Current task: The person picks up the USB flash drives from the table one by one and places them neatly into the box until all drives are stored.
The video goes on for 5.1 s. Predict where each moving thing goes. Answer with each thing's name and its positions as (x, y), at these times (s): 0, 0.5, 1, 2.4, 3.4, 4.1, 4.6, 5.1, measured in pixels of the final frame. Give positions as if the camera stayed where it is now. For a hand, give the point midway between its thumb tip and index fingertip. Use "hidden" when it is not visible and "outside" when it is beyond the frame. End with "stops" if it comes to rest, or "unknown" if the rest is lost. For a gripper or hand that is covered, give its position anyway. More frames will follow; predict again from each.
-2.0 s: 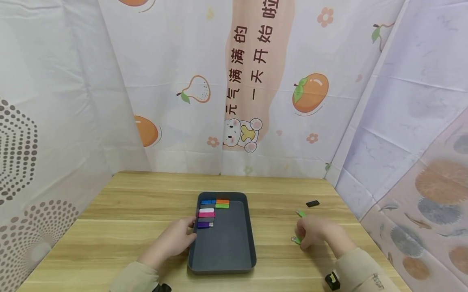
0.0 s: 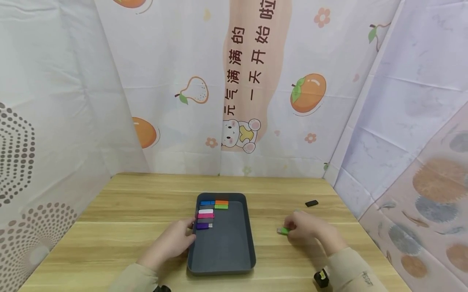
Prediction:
green USB flash drive: (283, 231) (280, 220) (276, 211) (259, 198) (245, 192) (232, 189) (224, 193) (219, 197)
right hand: (290, 237) (283, 225) (278, 216) (260, 205) (245, 198) (232, 195) (225, 197) (220, 202)

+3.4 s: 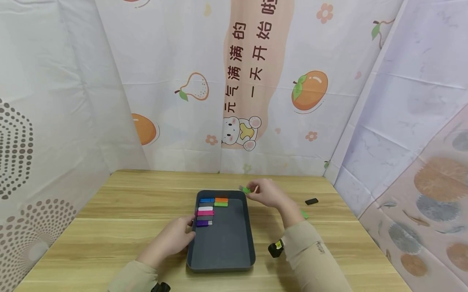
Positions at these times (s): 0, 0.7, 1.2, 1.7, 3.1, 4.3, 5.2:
green USB flash drive: (245, 190) (232, 186) (224, 191) (218, 195) (218, 208) stops
right hand: (245, 196) (232, 193) (225, 195) (220, 200) (223, 211) (221, 210) (219, 201)

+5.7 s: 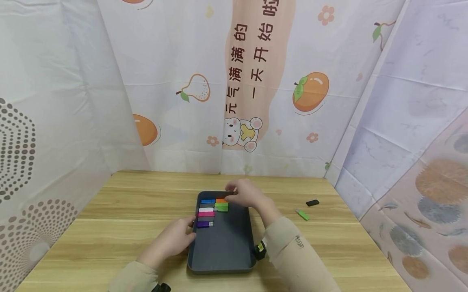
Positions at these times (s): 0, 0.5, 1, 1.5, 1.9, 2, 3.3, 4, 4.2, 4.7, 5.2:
right hand: (223, 197) (233, 191) (247, 190) (260, 192) (273, 193) (275, 194) (300, 206) (304, 214) (304, 218) stops

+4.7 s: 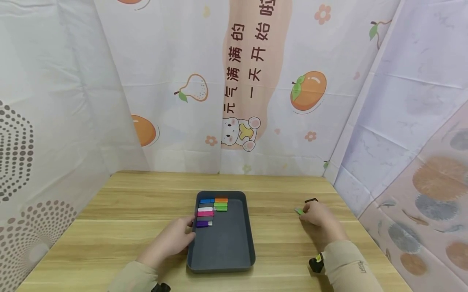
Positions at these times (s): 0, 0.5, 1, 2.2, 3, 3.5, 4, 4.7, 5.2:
green USB flash drive: (300, 212) (299, 212) (299, 212) (297, 207) (275, 191) (252, 186) (231, 189) (220, 203) (219, 211)
right hand: (302, 217) (303, 218) (303, 219) (300, 213) (276, 196) (253, 192) (232, 195) (222, 208) (224, 213)

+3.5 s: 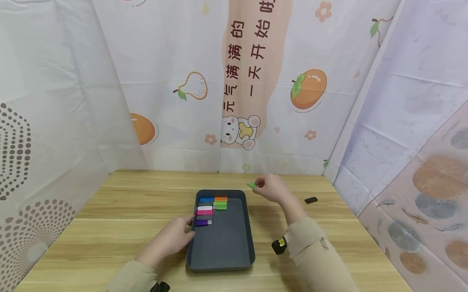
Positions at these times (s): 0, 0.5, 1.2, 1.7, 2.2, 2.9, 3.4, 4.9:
green USB flash drive: (252, 185) (230, 188) (219, 202) (218, 210) stops
right hand: (252, 191) (232, 194) (221, 207) (223, 212) (221, 213) (222, 191) (251, 169) (299, 203)

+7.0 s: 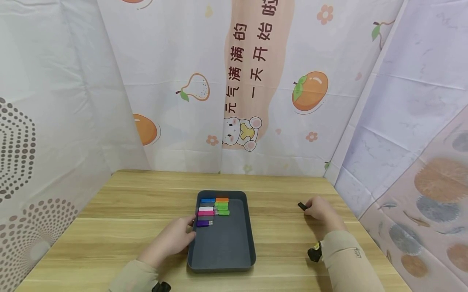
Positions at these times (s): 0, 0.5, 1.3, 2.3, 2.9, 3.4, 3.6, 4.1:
black USB flash drive: (303, 206) (302, 206) (292, 196) (269, 188) (253, 188) (238, 191) (232, 193) (223, 205)
right hand: (306, 213) (306, 213) (293, 202) (271, 193) (254, 192) (238, 195) (232, 197) (225, 209)

